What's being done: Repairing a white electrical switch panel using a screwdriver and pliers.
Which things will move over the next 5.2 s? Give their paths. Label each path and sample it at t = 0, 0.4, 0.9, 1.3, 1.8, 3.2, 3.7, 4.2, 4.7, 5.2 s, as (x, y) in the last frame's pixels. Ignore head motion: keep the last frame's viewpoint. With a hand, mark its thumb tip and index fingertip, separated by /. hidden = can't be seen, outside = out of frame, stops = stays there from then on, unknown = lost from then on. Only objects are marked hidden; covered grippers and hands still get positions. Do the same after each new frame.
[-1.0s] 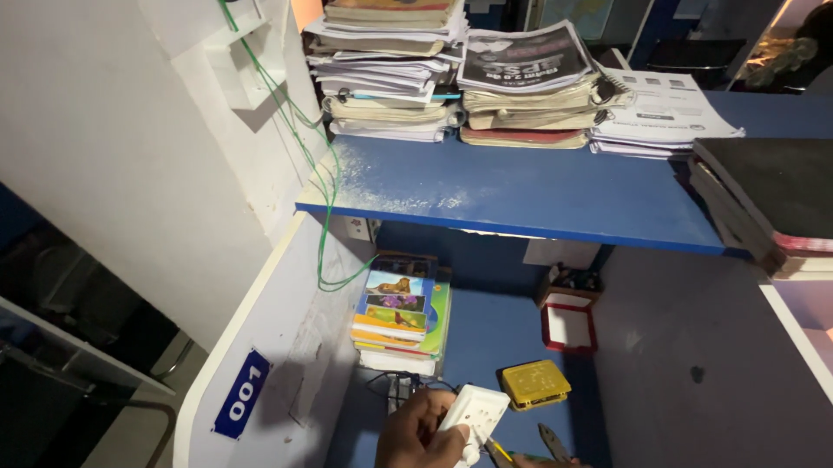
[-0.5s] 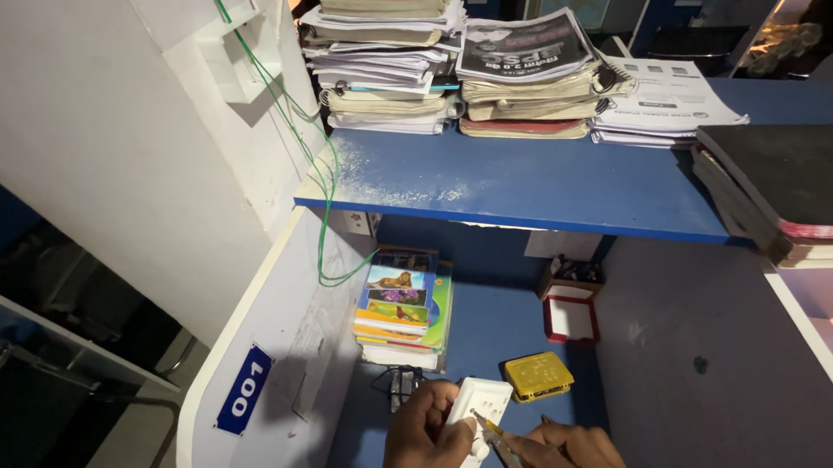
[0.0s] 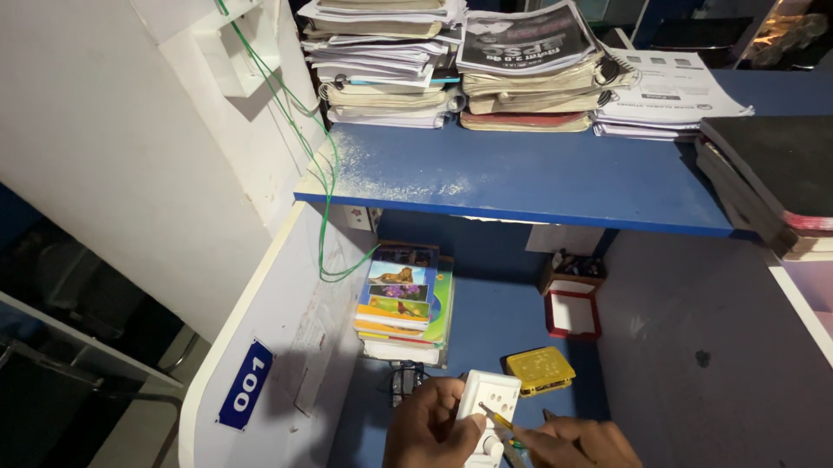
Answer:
white electrical switch panel: (485, 416) (496, 417) (505, 423) (500, 421) (498, 416) (504, 418) (501, 414) (514, 426) (529, 433) (537, 436)
yellow screwdriver: (509, 426) (519, 429) (523, 435) (528, 438) (531, 440) (533, 445) (540, 451) (615, 434) (614, 432) hidden
left hand: (476, 423)/(474, 402) (481, 426)/(479, 399) (490, 429)/(488, 402) (491, 431)/(486, 410) (493, 427)/(486, 403) (497, 423)/(492, 404) (496, 415)/(494, 401) (490, 418)/(495, 400) (503, 425)/(512, 407) (505, 418)/(508, 403)
right hand: (531, 446)/(526, 430) (545, 453)/(542, 432) (552, 457)/(548, 440) (557, 461)/(543, 440) (560, 463)/(548, 440) (566, 463)/(546, 448) (574, 466)/(558, 443) (575, 438)/(568, 408) (570, 441)/(568, 433) unknown

